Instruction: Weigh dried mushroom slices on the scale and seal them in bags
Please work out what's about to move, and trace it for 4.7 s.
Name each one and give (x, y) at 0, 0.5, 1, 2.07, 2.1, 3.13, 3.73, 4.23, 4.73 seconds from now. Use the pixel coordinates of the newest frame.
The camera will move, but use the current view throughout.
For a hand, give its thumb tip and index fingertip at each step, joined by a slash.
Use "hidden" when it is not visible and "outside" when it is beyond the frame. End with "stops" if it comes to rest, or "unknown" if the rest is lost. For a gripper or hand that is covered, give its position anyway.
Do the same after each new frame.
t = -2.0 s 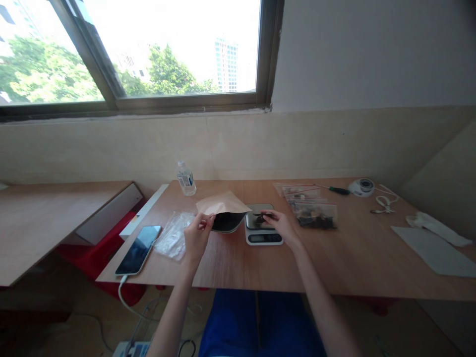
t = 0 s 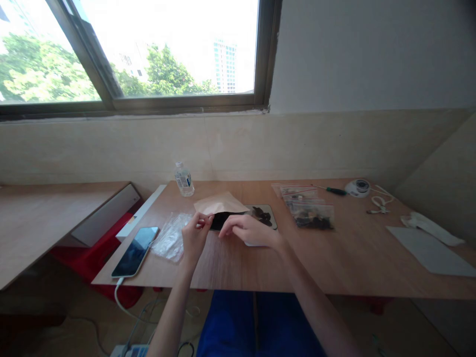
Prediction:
left hand: (212, 219)/(208, 225) (212, 231)/(209, 238) (209, 229)/(207, 234) (205, 224)/(202, 228) (205, 224)/(202, 229) (207, 218)/(203, 223) (211, 232)/(209, 236) (210, 230)/(208, 233) (203, 223)/(200, 227)

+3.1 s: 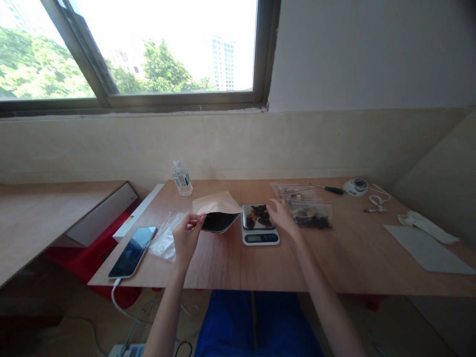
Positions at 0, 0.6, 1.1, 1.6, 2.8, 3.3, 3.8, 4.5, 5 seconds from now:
left hand: (204, 218)/(201, 223) (209, 231)/(207, 236) (208, 230)/(205, 233) (201, 223)/(197, 227) (205, 226)/(201, 230) (207, 228)/(205, 232) (208, 227)/(205, 232) (202, 222)/(198, 227) (205, 219)/(202, 223)

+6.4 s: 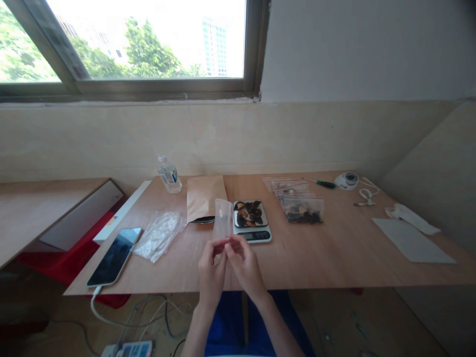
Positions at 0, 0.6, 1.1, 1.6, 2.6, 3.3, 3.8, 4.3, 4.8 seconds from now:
clear zip bag with red seal: (222, 223) (225, 237) (216, 226) (218, 230) (229, 225) (227, 223) (228, 223) (229, 226) (228, 229)
dried mushroom slices: (248, 213) (248, 213) (248, 213) (248, 213) (248, 213) (248, 214) (249, 211) (233, 221) (245, 211)
left hand: (227, 248)/(227, 243) (210, 243)/(210, 248) (214, 234)/(213, 236) (218, 233)/(214, 225) (224, 232)/(225, 228) (221, 230)/(222, 227) stops
right hand: (229, 245)/(225, 239) (246, 238)/(244, 243) (250, 222)/(252, 211) (254, 221)/(252, 219) (257, 217)/(257, 212) (250, 213)/(253, 203) (262, 213)/(261, 213) (226, 221)/(225, 204) (241, 216)/(245, 205)

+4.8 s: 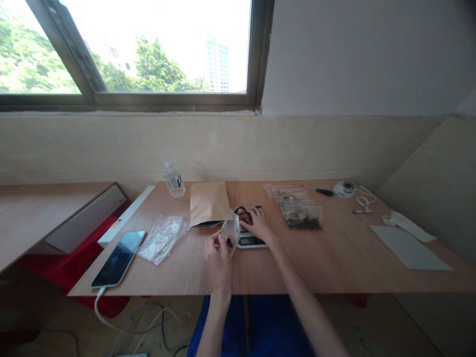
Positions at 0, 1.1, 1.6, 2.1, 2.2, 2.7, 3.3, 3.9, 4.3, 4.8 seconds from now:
clear zip bag with red seal: (231, 233) (230, 235) (232, 236) (233, 235) (233, 236) (229, 237) (227, 242) (251, 238) (257, 243) (262, 241)
dried mushroom slices: (246, 216) (232, 233) (229, 243) (231, 242) (231, 242) (227, 244) (227, 244) (254, 244) (259, 250) (262, 247)
left hand: (221, 236)/(222, 233) (224, 233)/(225, 232) (220, 234)/(221, 231) (219, 233)/(221, 231) (219, 233)/(220, 231) (215, 232)/(217, 230) (216, 232)/(217, 232) (218, 232)/(230, 228) (232, 228)/(236, 231) (223, 231)/(223, 223)
right hand: (242, 222)/(247, 210) (229, 225)/(226, 216) (240, 214)/(237, 210) (245, 209)/(240, 205) (252, 209)/(248, 204) (252, 211)/(248, 207) (247, 232)/(240, 217) (275, 225)/(270, 230) (285, 229)/(276, 239) (296, 229)/(289, 232)

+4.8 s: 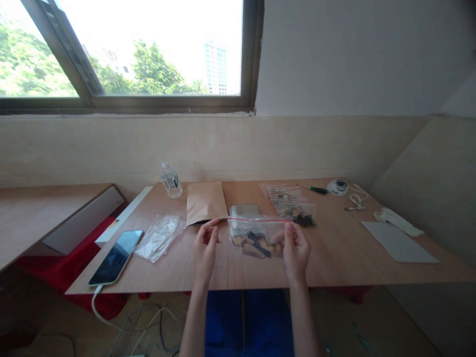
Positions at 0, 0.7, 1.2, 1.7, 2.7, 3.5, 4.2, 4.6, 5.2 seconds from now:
clear zip bag with red seal: (256, 237) (252, 243) (249, 244) (249, 240) (245, 243) (247, 243) (244, 246) stops
dried mushroom slices: (256, 243) (253, 249) (252, 250) (250, 243) (246, 247) (248, 245) (245, 249) stops
left hand: (218, 228)/(218, 221) (226, 231)/(228, 232) (223, 231)/(222, 232) (229, 231)/(229, 233) (229, 234)/(229, 235) (227, 235)/(227, 234) (229, 238)/(229, 239) (236, 240)/(236, 239) (235, 241)/(234, 244)
right hand: (288, 225)/(282, 228) (281, 226)/(277, 229) (278, 227)/(276, 231) (275, 225)/(270, 228) (264, 232)/(262, 232) (265, 230)/(263, 230) (258, 233)/(256, 233) (260, 234)/(258, 232) (255, 237)/(253, 236)

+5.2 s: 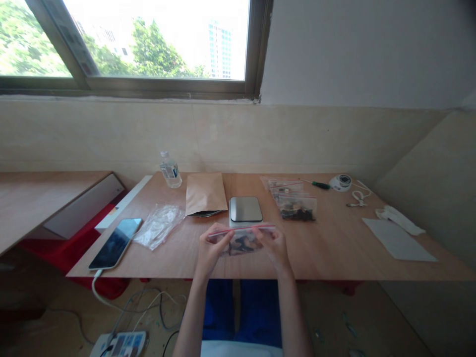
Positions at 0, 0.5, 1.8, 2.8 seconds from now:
dried mushroom slices: (242, 243) (245, 246) (241, 243) (252, 247)
left hand: (233, 233)/(232, 236) (239, 237)/(240, 235) (240, 232)/(241, 231) (214, 217)/(233, 224)
right hand: (253, 229)/(251, 229) (255, 236)/(252, 235) (244, 230)/(244, 231) (284, 219)/(274, 233)

